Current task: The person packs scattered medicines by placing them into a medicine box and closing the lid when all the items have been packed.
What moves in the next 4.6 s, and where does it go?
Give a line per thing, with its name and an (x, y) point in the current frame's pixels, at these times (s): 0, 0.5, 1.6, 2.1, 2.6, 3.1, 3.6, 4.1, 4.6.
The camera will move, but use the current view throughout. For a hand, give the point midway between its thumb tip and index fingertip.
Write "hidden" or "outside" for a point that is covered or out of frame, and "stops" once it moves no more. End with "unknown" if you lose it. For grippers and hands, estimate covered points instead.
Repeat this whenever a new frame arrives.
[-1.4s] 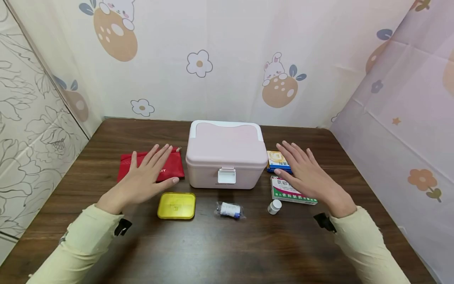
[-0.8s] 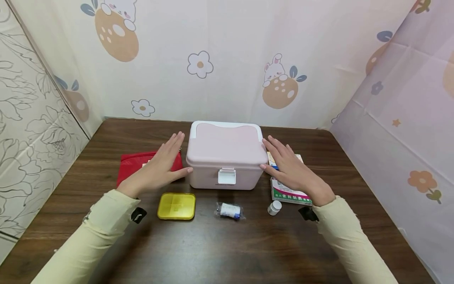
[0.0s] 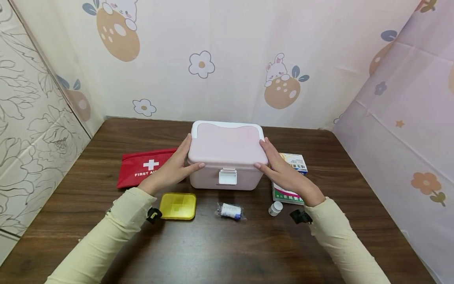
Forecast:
right hand: (266, 151) (266, 152) (268, 146) (269, 139) (271, 132) (273, 123) (273, 117) (273, 112) (275, 105)

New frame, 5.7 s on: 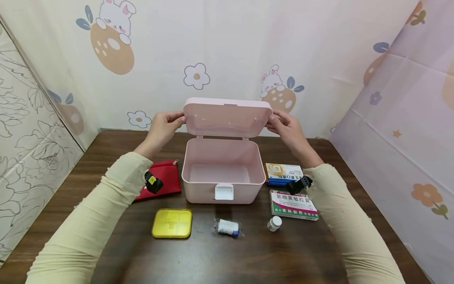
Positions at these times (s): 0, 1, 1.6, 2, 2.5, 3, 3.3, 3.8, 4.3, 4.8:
left hand: (192, 115) (194, 115) (194, 119) (194, 119) (195, 119) (196, 124) (197, 126) (197, 130) stops
right hand: (275, 112) (270, 115) (266, 115) (265, 117) (264, 120) (262, 123) (261, 126) (260, 131) stops

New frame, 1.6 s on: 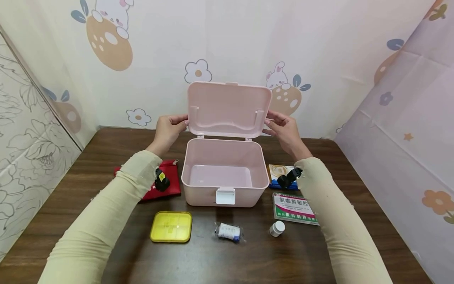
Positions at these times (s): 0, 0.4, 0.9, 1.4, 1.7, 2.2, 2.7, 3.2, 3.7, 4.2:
left hand: (195, 119) (195, 118) (196, 118) (197, 123) (198, 125) (198, 130) (197, 130) (197, 131) (195, 132) (181, 140)
right hand: (271, 115) (269, 117) (269, 120) (266, 123) (265, 126) (264, 131) (264, 132) (264, 133) (265, 135) (266, 144)

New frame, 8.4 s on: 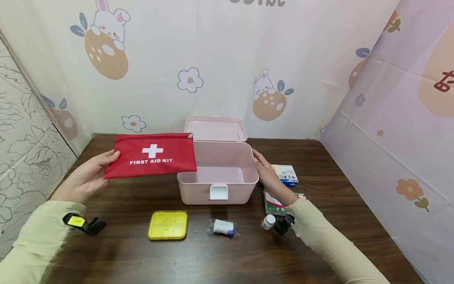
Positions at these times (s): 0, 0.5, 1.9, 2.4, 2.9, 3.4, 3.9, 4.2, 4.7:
red first aid pouch: hidden (178, 152) (218, 158) (220, 161) (220, 164) (220, 167) (220, 169) (219, 170) (217, 172)

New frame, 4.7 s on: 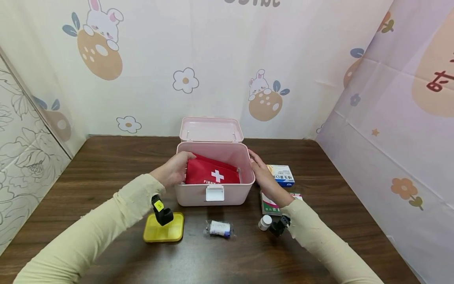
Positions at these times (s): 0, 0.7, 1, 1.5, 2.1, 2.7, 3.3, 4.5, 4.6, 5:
yellow plastic pill case: (164, 227) (164, 227) (164, 227) (164, 227) (164, 227) (165, 228) (168, 230) (194, 195) (197, 188) (202, 165)
left hand: (204, 160) (204, 162) (201, 160) (188, 150) (176, 198) (174, 230) (175, 233) (204, 198) (206, 190) (212, 170)

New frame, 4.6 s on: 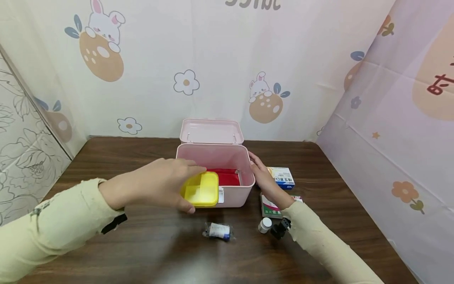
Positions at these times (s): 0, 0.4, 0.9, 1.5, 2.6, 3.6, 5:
yellow plastic pill case: (198, 189) (203, 167) (201, 157) (198, 159) (197, 169) stops
left hand: (206, 192) (212, 172) (210, 158) (206, 161) (207, 171) (206, 175) (216, 160)

